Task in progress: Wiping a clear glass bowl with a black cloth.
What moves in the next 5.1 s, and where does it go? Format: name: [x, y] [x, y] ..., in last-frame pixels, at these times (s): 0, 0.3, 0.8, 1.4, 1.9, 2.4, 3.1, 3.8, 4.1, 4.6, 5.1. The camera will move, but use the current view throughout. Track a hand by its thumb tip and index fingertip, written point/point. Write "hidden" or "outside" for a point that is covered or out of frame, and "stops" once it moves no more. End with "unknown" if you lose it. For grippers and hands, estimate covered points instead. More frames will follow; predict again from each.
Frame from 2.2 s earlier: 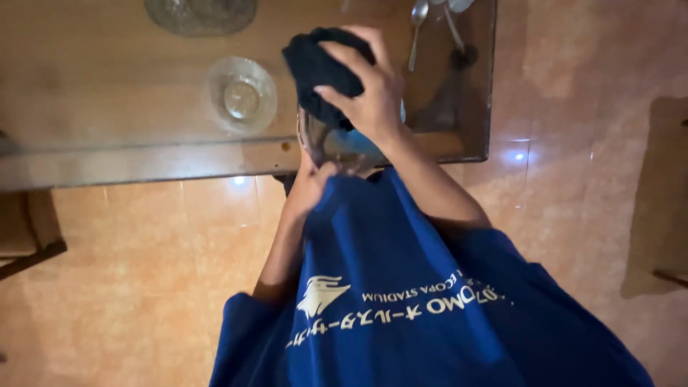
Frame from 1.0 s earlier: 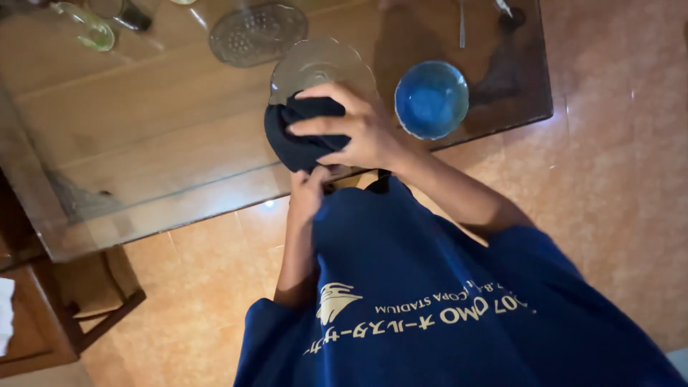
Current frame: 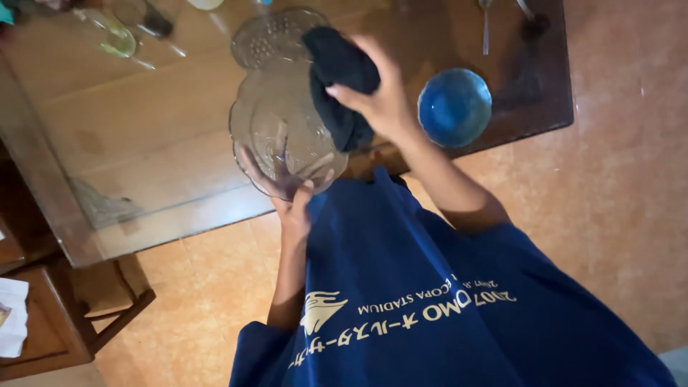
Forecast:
large clear scalloped glass bowl: [288, 129] [268, 116] [325, 102] [301, 67] [318, 96] [316, 87] [289, 115] [292, 118] [296, 109] [301, 117] [300, 114]
black cloth: [342, 86] [353, 120] [376, 92] [298, 104] [294, 113] [292, 111] [310, 77] [317, 85] [282, 104] stops
left hand: [313, 184]/[242, 148] [302, 170]/[224, 147] [323, 171]/[283, 144] [267, 126]/[244, 92] [271, 147]/[285, 114] [265, 149]/[283, 113] [237, 177]/[234, 125] [280, 172]/[231, 123] [321, 178]/[245, 117] [321, 180]/[250, 122] [285, 166]/[252, 122]
right hand: [327, 96]/[335, 49] [363, 129]/[366, 90] [374, 87]/[370, 59] [289, 152]/[276, 119] [309, 148]/[285, 116] [299, 153]/[280, 114] [345, 113]/[310, 76] [340, 114]/[316, 82] [307, 132]/[276, 113] [304, 136]/[279, 105] [302, 137]/[276, 109]

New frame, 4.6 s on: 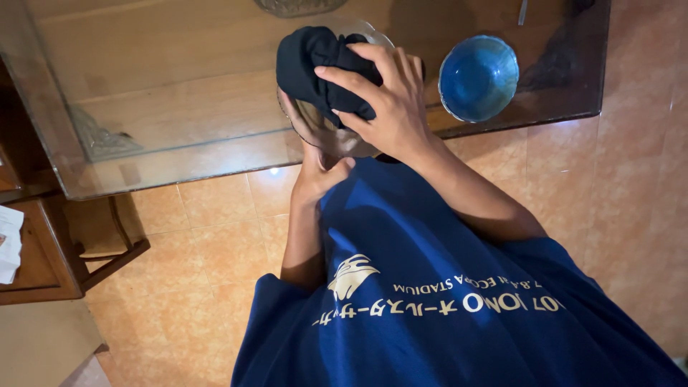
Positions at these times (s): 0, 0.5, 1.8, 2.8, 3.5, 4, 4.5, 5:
large clear scalloped glass bowl: [339, 88] [337, 86] [334, 82] [358, 98] [359, 72] [418, 88] [420, 100] [453, 75]
black cloth: [326, 73] [323, 77] [359, 95] [348, 47] [418, 59] [445, 29] [425, 84] [456, 84]
left hand: [353, 159]/[283, 89] [318, 139]/[283, 89] [290, 148]/[272, 92] [313, 129]/[293, 71] [302, 123]/[296, 63] [373, 106]/[360, 36] [370, 93]/[383, 75] [408, 71]/[407, 34]
right hand: [340, 109]/[322, 71] [337, 111]/[318, 76] [376, 129]/[355, 97] [355, 96]/[346, 57] [405, 102]/[409, 63] [426, 61]/[444, 23] [414, 107]/[433, 71] [434, 135]/[445, 93]

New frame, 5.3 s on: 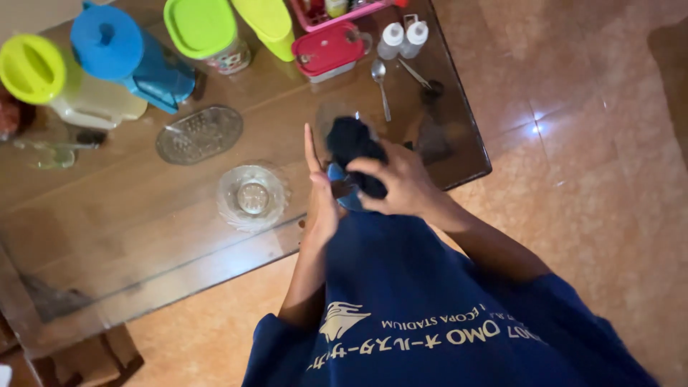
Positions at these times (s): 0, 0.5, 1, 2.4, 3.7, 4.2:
large clear scalloped glass bowl: [346, 153] [379, 145] [347, 154] [325, 151] [350, 161] [338, 129]
black cloth: [357, 153] [404, 145] [448, 131] [413, 156] [424, 137] [416, 135]
left hand: [315, 176]/[303, 139] [299, 162]/[319, 146] [291, 172]/[311, 170] [264, 228]/[282, 211] [277, 155]/[297, 158] [271, 195]/[293, 169]
right hand: [360, 195]/[352, 163] [443, 145]/[398, 118] [477, 136]/[459, 115] [411, 175]/[387, 153] [421, 158]/[397, 138] [418, 149]/[393, 133]

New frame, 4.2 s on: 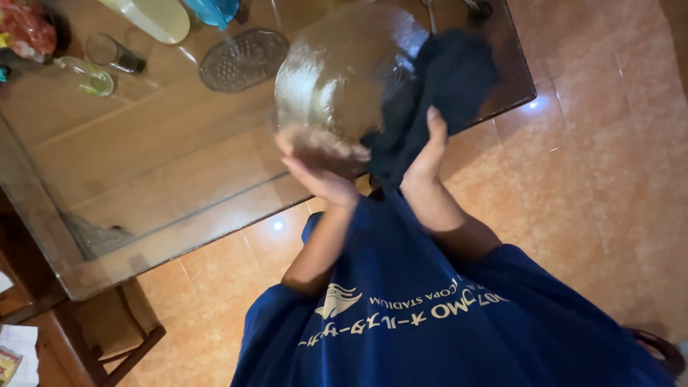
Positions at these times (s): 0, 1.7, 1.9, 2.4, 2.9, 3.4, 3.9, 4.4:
large clear scalloped glass bowl: [353, 88] [328, 102] [330, 112] [293, 95] [340, 133] [324, 126] [355, 112] [371, 129]
black cloth: [435, 99] [364, 109] [316, 113] [349, 173] [347, 49] [385, 124] [419, 107] [434, 119]
left hand: [280, 157]/[303, 130] [281, 147]/[301, 149] [297, 145]/[300, 132] [243, 184]/[246, 152] [300, 197]/[312, 176] [282, 194]/[282, 169] [298, 151]/[315, 126] [313, 128]/[331, 120]
right hand: [436, 115]/[410, 96] [351, 135]/[382, 89] [317, 149]/[325, 106] [350, 226]/[340, 195] [360, 122]/[376, 35] [402, 121]/[383, 101] [433, 96]/[411, 71] [448, 111]/[455, 71]

